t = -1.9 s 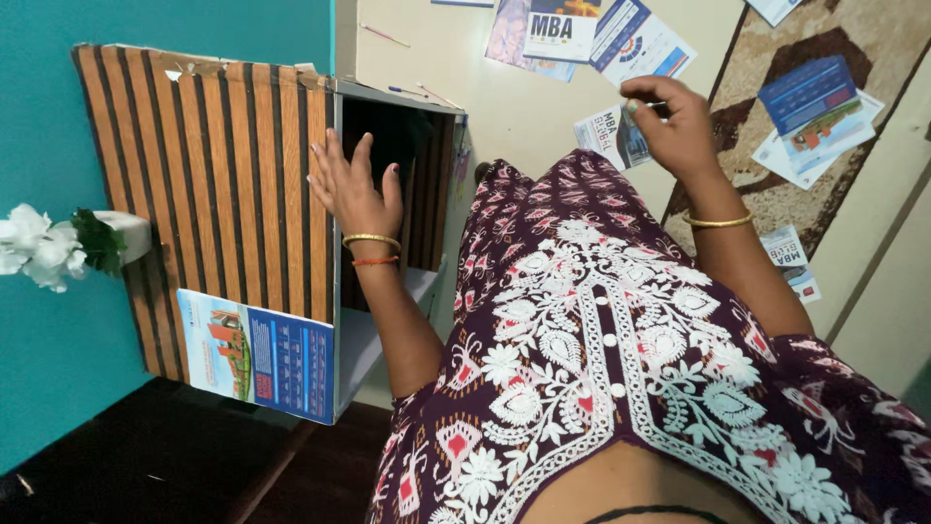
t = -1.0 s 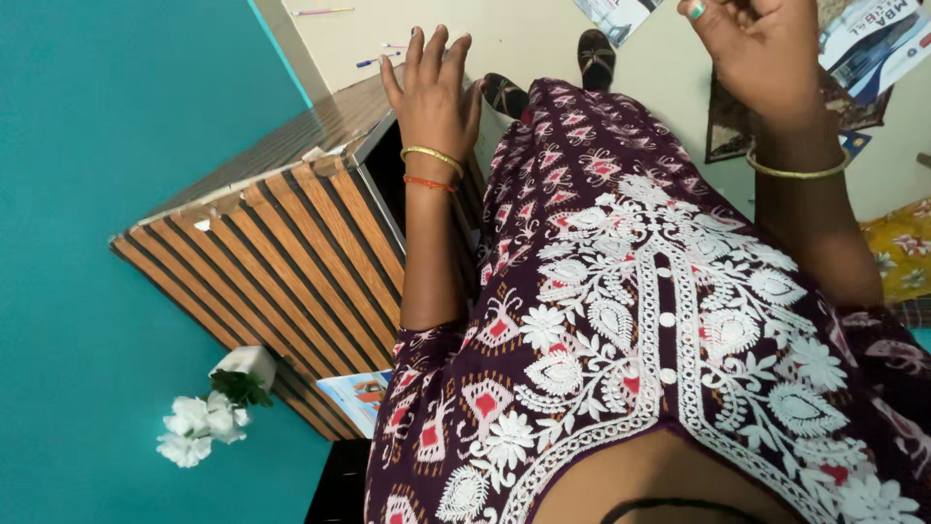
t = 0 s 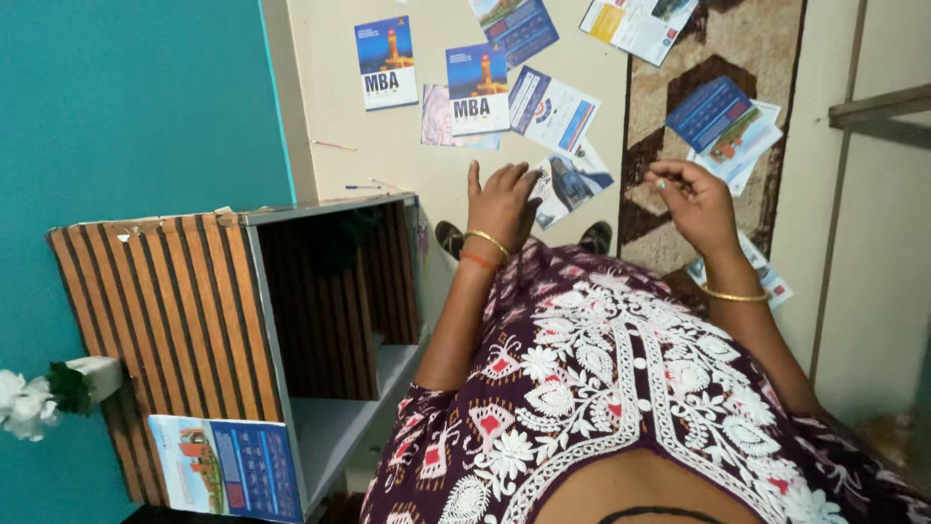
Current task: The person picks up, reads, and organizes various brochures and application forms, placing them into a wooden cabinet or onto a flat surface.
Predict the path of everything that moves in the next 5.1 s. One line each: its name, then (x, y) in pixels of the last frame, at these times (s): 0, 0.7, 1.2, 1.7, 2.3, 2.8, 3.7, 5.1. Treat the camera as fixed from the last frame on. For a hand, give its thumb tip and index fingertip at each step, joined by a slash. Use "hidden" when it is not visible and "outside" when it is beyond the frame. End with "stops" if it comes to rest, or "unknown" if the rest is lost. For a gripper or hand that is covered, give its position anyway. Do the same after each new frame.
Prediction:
blue and white Sparsh flyer: (553, 109) (553, 109) (553, 109) (553, 109) (553, 109) (553, 109) (552, 147) (518, 101)
left hand: (533, 200)/(532, 170) (520, 200)/(521, 173) (491, 204)/(505, 183) (523, 173)/(524, 156) (477, 166)/(477, 157) (462, 199)/(459, 194) (454, 213)/(449, 211) (449, 155)/(445, 147)
right hand: (655, 184)/(651, 169) (604, 168)/(597, 156) (551, 173)/(545, 162) (545, 171)/(539, 163) (532, 149)/(526, 144) (555, 167)/(550, 162) (564, 151)/(588, 144) (570, 143)/(573, 129)

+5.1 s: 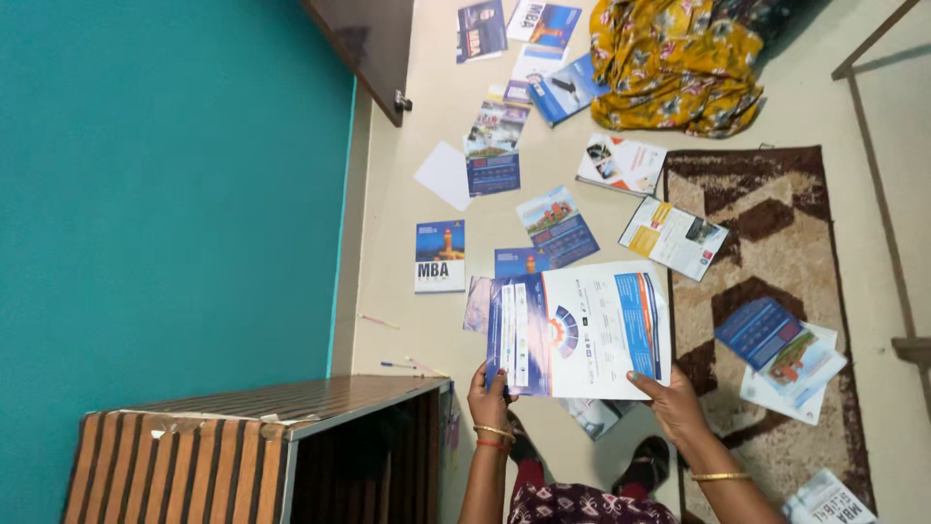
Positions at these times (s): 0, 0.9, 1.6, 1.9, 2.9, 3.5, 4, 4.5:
blue and white Sparsh flyer: (579, 330) (690, 357) (696, 377) (721, 394) (574, 436) (427, 479) (373, 478) (390, 476)
left hand: (503, 372)/(499, 362) (499, 379)/(489, 359) (644, 428)/(639, 420) (691, 455)/(679, 446) (584, 489)/(592, 475) outside/(450, 507) (388, 511)/(392, 494) outside/(346, 504)
right hand: (635, 376)/(635, 361) (761, 422)/(762, 416) (792, 461)/(794, 445) (805, 491)/(809, 466) outside/(695, 498) (602, 523)/(603, 483) (536, 523)/(538, 491) (552, 473)/(552, 450)

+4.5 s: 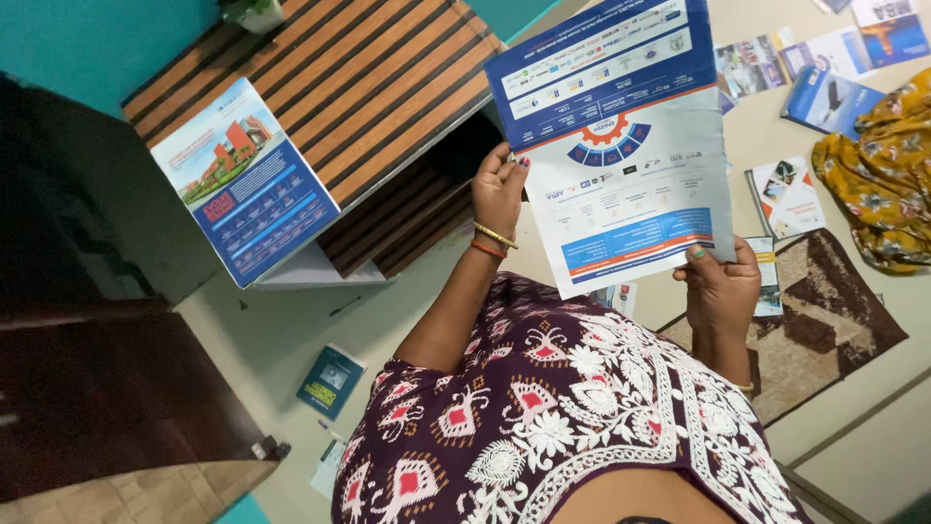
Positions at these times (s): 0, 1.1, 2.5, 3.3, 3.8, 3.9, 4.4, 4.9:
blue and white Sparsh flyer: (614, 146) (494, 214) (276, 189) (292, 169) (316, 168) (311, 163) (269, 168) (267, 170)
left hand: (528, 163)/(524, 144) (441, 238)/(441, 221) (142, 251)/(188, 197) (299, 235)/(276, 225) (311, 222)/(285, 212) (303, 217)/(278, 204) (246, 227)/(218, 221) (258, 225)/(235, 217)
right hand: (696, 245)/(710, 235) (559, 322)/(553, 308) (341, 121)/(324, 95) (351, 169)/(340, 162) (378, 153)/(363, 142) (374, 153)/(360, 140) (332, 169)/(321, 150) (324, 172)/(312, 142)

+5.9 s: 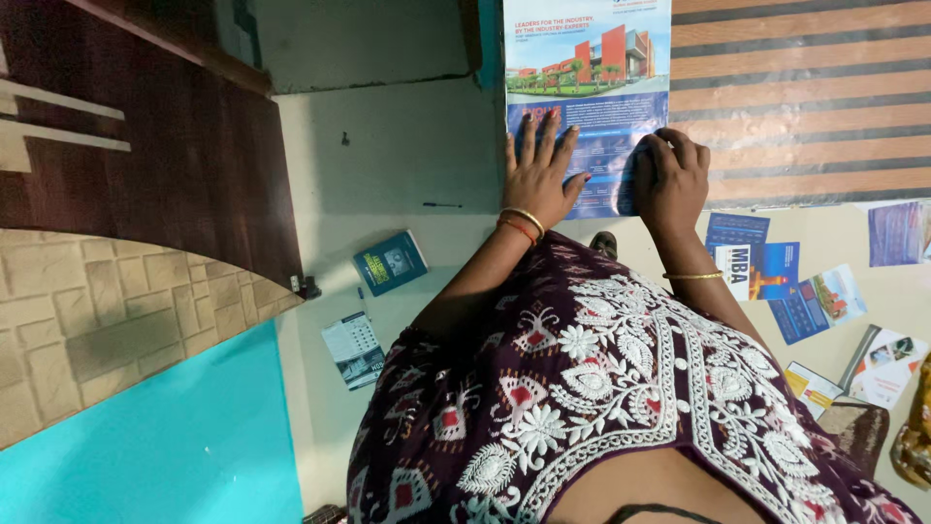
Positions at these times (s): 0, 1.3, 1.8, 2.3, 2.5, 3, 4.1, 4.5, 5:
blue and white Sparsh flyer: (588, 99) (587, 102) (584, 103) (586, 102) (585, 105) (598, 96) (670, 126) stops
left hand: (584, 175)/(574, 126) (576, 170)/(566, 122) (531, 116)/(507, 68) (582, 99)/(576, 44) (580, 99)/(574, 45) (559, 91)/(557, 36) (677, 166)/(694, 119) (836, 237)/(876, 202) (906, 311)/outside
right hand: (645, 154)/(648, 137) (616, 176)/(649, 134) (616, 176)/(648, 132) (616, 176)/(649, 132) (616, 176)/(649, 132) (617, 175)/(656, 134) (765, 280)/(800, 257) (853, 329)/(893, 316) outside

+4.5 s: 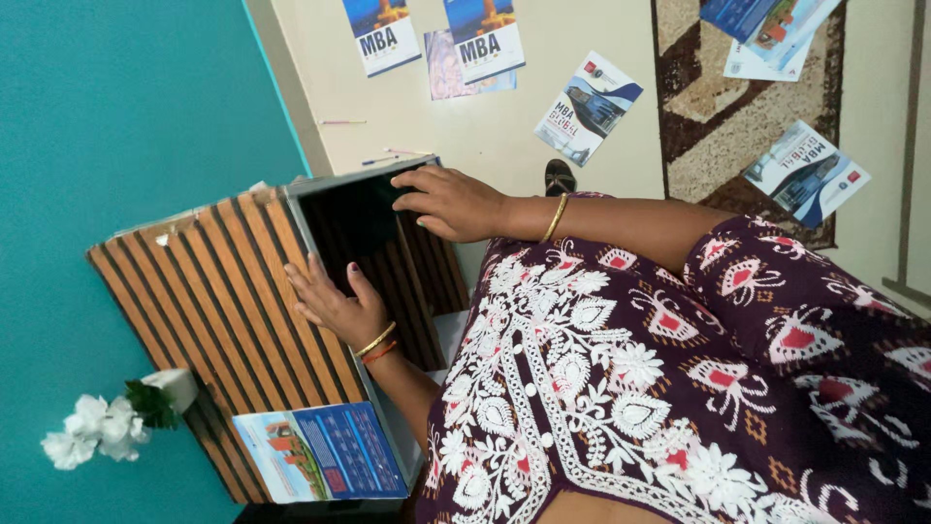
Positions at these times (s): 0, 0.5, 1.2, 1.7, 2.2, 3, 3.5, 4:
left hand: (350, 267)/(312, 255) (397, 170)/(373, 141) (430, 103)/(433, 65) (480, 105)/(479, 58) (548, 101)/(550, 56) (546, 94)/(545, 68) (490, 111)/(485, 100) (460, 106)/(454, 99)
right hand: (425, 225)/(399, 206) (452, 141)/(440, 119) (484, 100)/(480, 96) (575, 119)/(570, 110) (643, 137)/(640, 129) (590, 108)/(587, 102) unknown

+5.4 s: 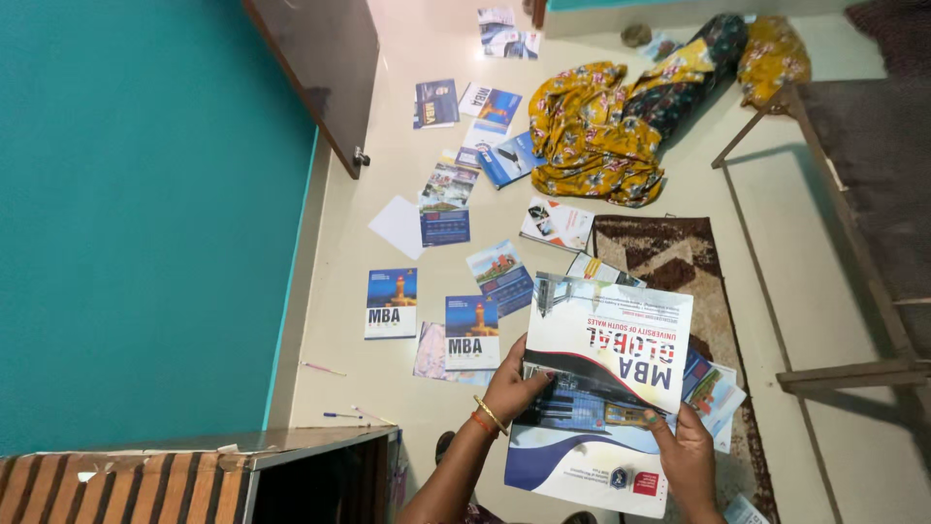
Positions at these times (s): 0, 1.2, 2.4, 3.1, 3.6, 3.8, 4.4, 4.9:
MBA Global brochure: (599, 393) (665, 459) (338, 464) (307, 399) (329, 392) (324, 395) (257, 489) outside
left hand: (549, 377)/(537, 332) (582, 464)/(588, 424) (239, 449)/(214, 414) (319, 486)/(315, 465) (329, 482)/(329, 471) (331, 494)/(331, 486) outside outside
right hand: (649, 415)/(649, 395) (792, 518)/(796, 490) (469, 408)/(470, 399) (421, 361)/(417, 346) (429, 367)/(420, 337) (415, 360)/(405, 338) (347, 408)/(332, 383) (243, 509)/(222, 495)

